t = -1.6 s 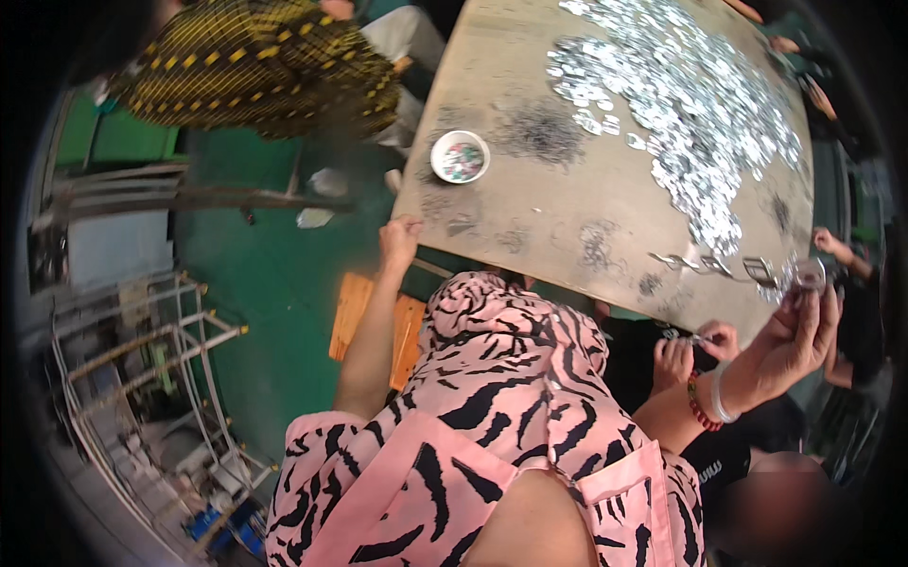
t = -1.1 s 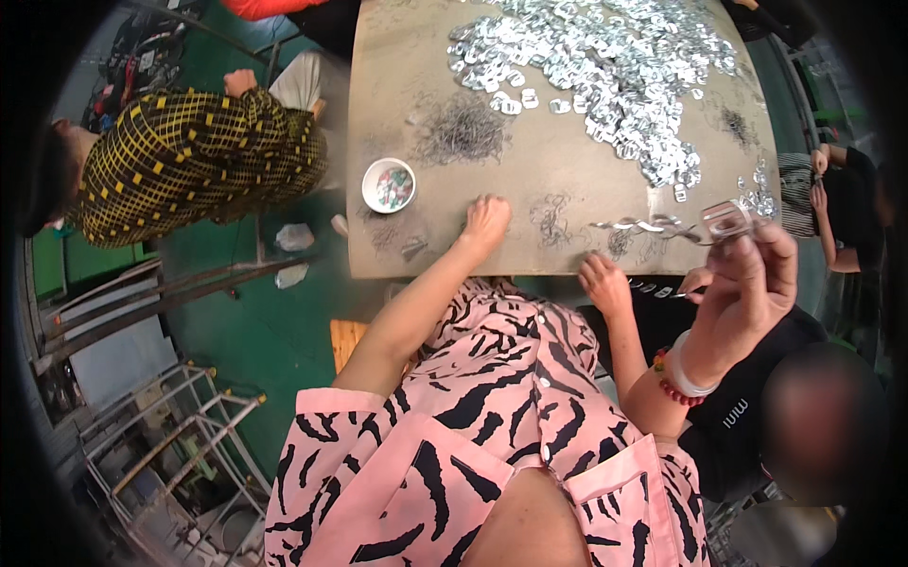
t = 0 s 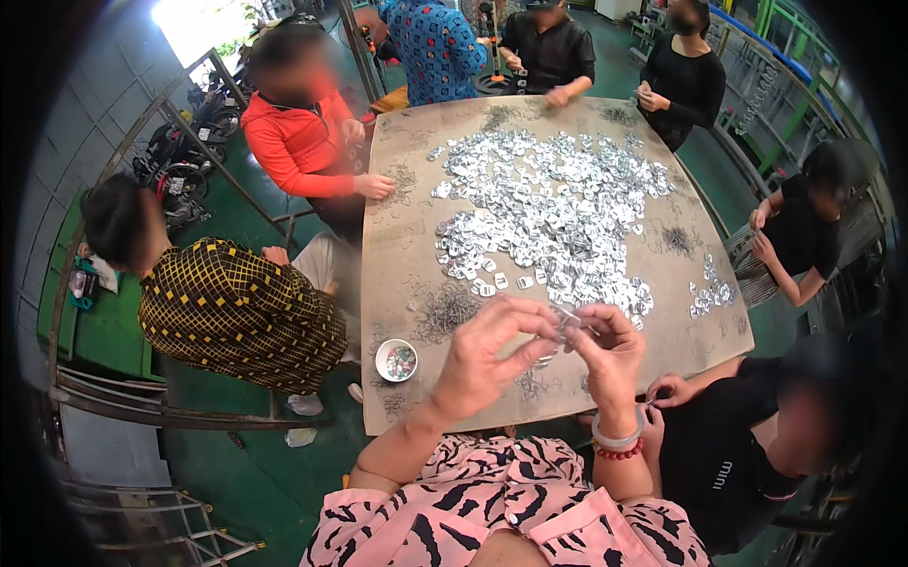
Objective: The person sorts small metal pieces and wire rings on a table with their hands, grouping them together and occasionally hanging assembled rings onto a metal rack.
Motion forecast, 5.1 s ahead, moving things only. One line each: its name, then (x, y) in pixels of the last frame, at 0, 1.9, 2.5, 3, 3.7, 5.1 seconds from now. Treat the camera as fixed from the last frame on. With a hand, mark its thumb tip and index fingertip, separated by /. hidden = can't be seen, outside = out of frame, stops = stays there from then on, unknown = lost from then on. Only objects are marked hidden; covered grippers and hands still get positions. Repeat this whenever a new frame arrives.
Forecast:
chain of linked metal buckles: (553, 340) (568, 367) (597, 336) (601, 300) (564, 336) (535, 322)
left hand: (542, 336)/(539, 326) (569, 369)/(568, 363) (584, 351)/(565, 303) (480, 337)/(481, 332) (465, 318)/(470, 309) (528, 306)/(529, 297)
right hand: (572, 330)/(581, 310) (590, 349)/(590, 336) (642, 326)/(648, 311) (636, 297)/(639, 282) (616, 309)/(619, 297) (542, 312)/(544, 296)

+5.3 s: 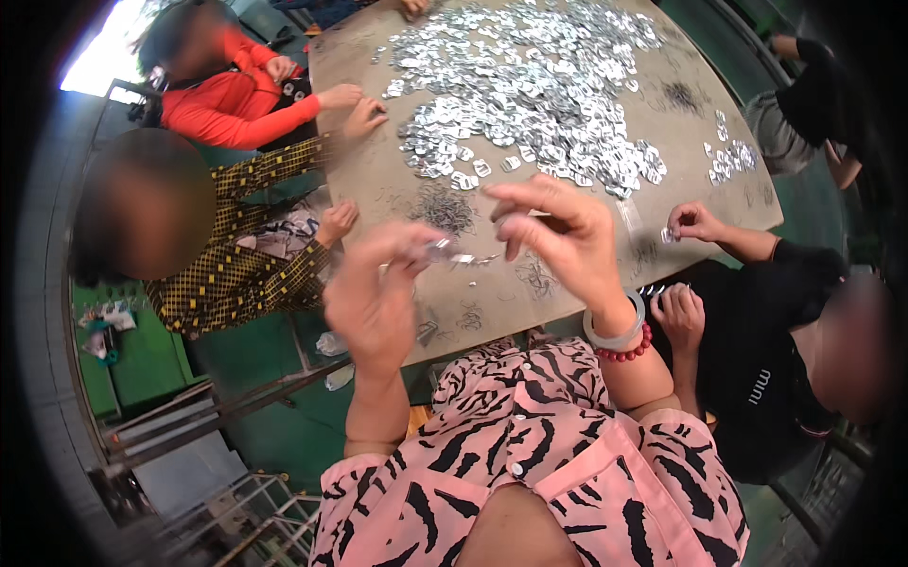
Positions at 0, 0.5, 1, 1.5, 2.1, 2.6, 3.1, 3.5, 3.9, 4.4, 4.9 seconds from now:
chain of linked metal buckles: (454, 255) (449, 328) (545, 386) (606, 373) (580, 407) (585, 397) (606, 375) (552, 363) (517, 354) (510, 344) (560, 355)
silver metal buckle: hidden (594, 178) (587, 195) (666, 388) (642, 449) (616, 407) hidden hidden hidden hidden hidden
silver metal buckle: hidden hidden hidden hidden hidden hidden hidden hidden hidden (563, 207) (571, 352)
left hand: (427, 250)/(424, 239) (362, 378)/(361, 387) (554, 422)/(549, 422) (631, 410)/(634, 396) (466, 235)/(464, 235) (489, 232)/(491, 220) (598, 390)/(597, 380) (561, 393)/(560, 386) (547, 401)/(555, 395) (556, 380)/(555, 379) (557, 366)/(557, 359)
right hand: (505, 222)/(492, 193) (593, 190)/(590, 176) (597, 202)/(596, 189) (670, 409)/(678, 404) (641, 461)/(651, 464) (624, 414)/(633, 412) (611, 380)/(620, 371) (623, 257)/(614, 250) (561, 180)/(552, 164) (572, 211)/(573, 208) (576, 362)/(584, 349)

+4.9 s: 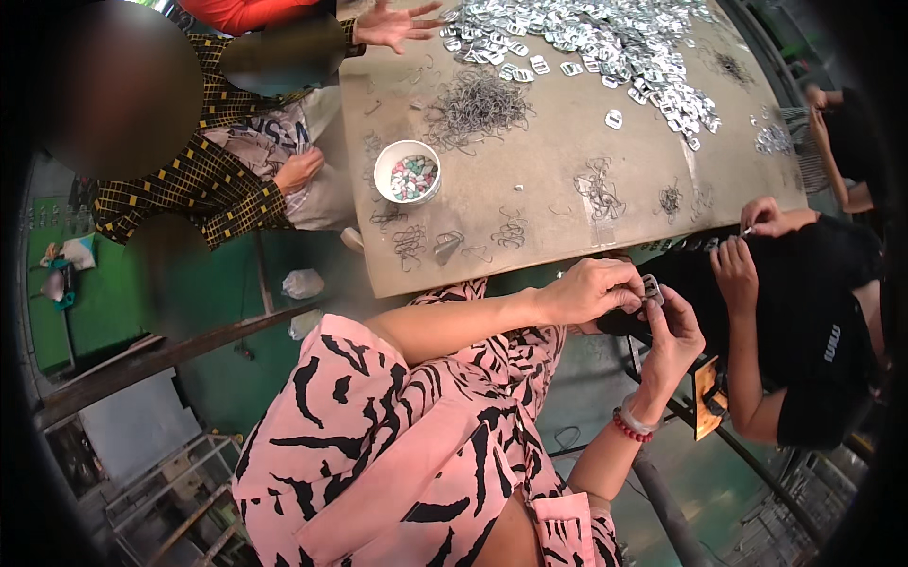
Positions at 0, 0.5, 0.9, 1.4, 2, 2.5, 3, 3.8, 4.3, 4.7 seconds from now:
chain of linked metal buckles: (636, 291) (593, 325) (570, 319) (569, 317) (564, 338) (584, 320) (597, 315) (598, 316) (598, 316) (575, 313)
silver metal buckle: (650, 288) (632, 327) (597, 320) (591, 314) hidden hidden hidden hidden hidden hidden
silver metal buckle: (613, 119) (613, 119) (613, 119) (613, 119) (613, 119) (613, 119) (613, 119) (652, 152) (606, 315) (584, 313)
left hand: (635, 304)/(634, 294) (595, 317)/(606, 285) (500, 112)/(504, 111) (499, 134)/(499, 128) (584, 331)/(589, 323) (581, 325)/(583, 317) (592, 315)/(593, 303) (569, 340)/(566, 331) (590, 339)/(589, 331) (561, 330)/(564, 317)
right hand: (652, 302)/(661, 285) (635, 340)/(646, 326) (603, 333)/(614, 320) (597, 326)/(607, 314) (594, 333)/(609, 322) (587, 327)/(599, 329) (632, 300)/(626, 298) (652, 151)/(655, 157) (614, 328)/(621, 310) (593, 325)/(603, 309)

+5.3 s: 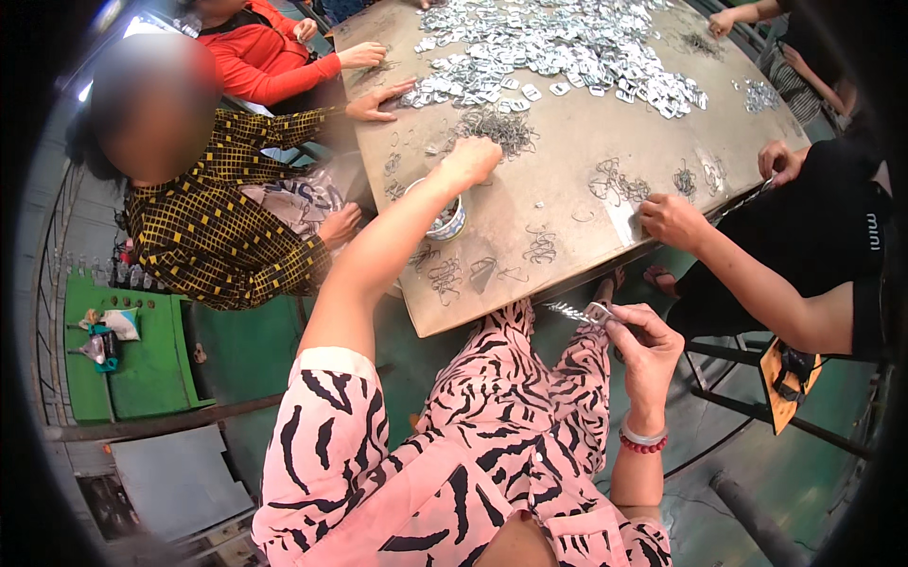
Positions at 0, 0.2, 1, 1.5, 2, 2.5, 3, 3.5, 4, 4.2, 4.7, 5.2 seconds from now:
chain of linked metal buckles: (579, 313) (592, 319) (620, 314) (609, 301) (553, 301) (577, 292) (566, 330) (569, 309) (571, 290) (595, 299) (605, 292) (592, 292)
silver metal buckle: hidden hidden hidden hidden hidden (586, 105) (561, 135) (558, 135) (563, 167) (606, 243) (628, 275) (609, 288)
left hand: (485, 171)/(483, 162) (501, 156)/(499, 149) (609, 325)/(610, 314) (603, 310)/(601, 300) (594, 357)/(593, 346) (577, 324)/(579, 315) (566, 335)/(558, 326) (557, 348)/(555, 343) (582, 327)/(586, 326) (600, 300)/(599, 292) (608, 306)/(608, 290) (536, 153)/(531, 149)
right hand: (614, 322)/(614, 310) (622, 321)/(622, 309) (627, 320)/(634, 310) (661, 276)/(656, 262) (620, 116)/(613, 107) (599, 101)/(590, 100) (567, 150)/(567, 147) (572, 143)/(573, 133) (571, 172)/(571, 168) (616, 251)/(620, 234) (637, 291)/(648, 282) (620, 302)/(628, 292)

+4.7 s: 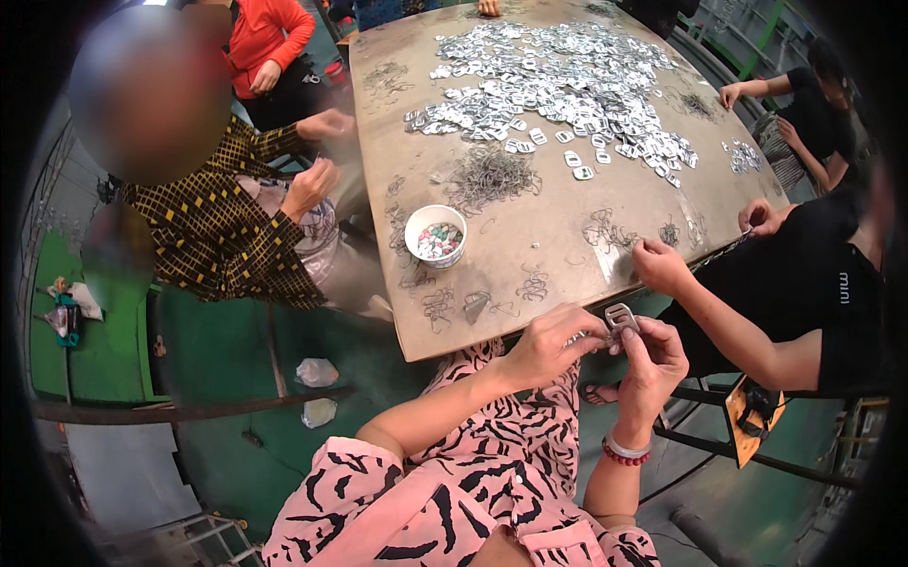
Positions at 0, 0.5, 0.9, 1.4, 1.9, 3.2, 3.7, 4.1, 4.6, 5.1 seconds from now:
chain of linked metal buckles: (596, 332) (583, 331) (583, 333) (595, 337) (607, 354) (574, 373) (585, 360) (567, 379) (559, 370) (575, 372)
silver metal buckle: (619, 318) (599, 328) (611, 321) (622, 316) hidden hidden hidden hidden hidden hidden
silver metal buckle: (582, 173) (582, 173) (582, 173) (582, 173) (582, 173) (568, 231) (601, 349) (590, 379) (577, 373) (606, 353)
left hand: (598, 344)/(600, 330) (532, 195)/(527, 190) (530, 178)/(529, 166) (598, 294)/(603, 286) (611, 344)/(614, 337) (570, 369)/(571, 365) (590, 374)/(591, 366) (559, 301)/(560, 278) (489, 236)/(485, 224) (588, 282)/(591, 268)
right hand: (626, 332)/(637, 325) (609, 342)/(618, 333) (622, 334)/(629, 328) (632, 329)/(637, 315) (613, 350)/(619, 341) (577, 237)/(571, 220) (613, 363)/(619, 348) (600, 389)/(608, 382) (584, 380)/(592, 371) (615, 360)/(624, 351)

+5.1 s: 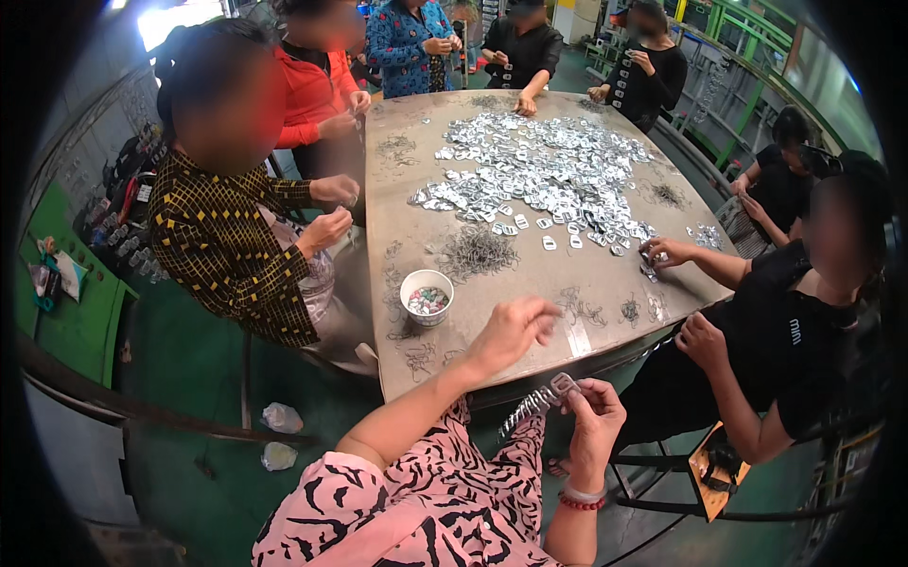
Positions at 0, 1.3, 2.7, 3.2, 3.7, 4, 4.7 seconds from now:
left hand: (547, 324)/(550, 314) (560, 414)/(561, 417) (537, 416)/(544, 412) (486, 239)/(490, 231) (508, 257)/(512, 256) (509, 261)/(509, 259) (516, 244)/(523, 238)

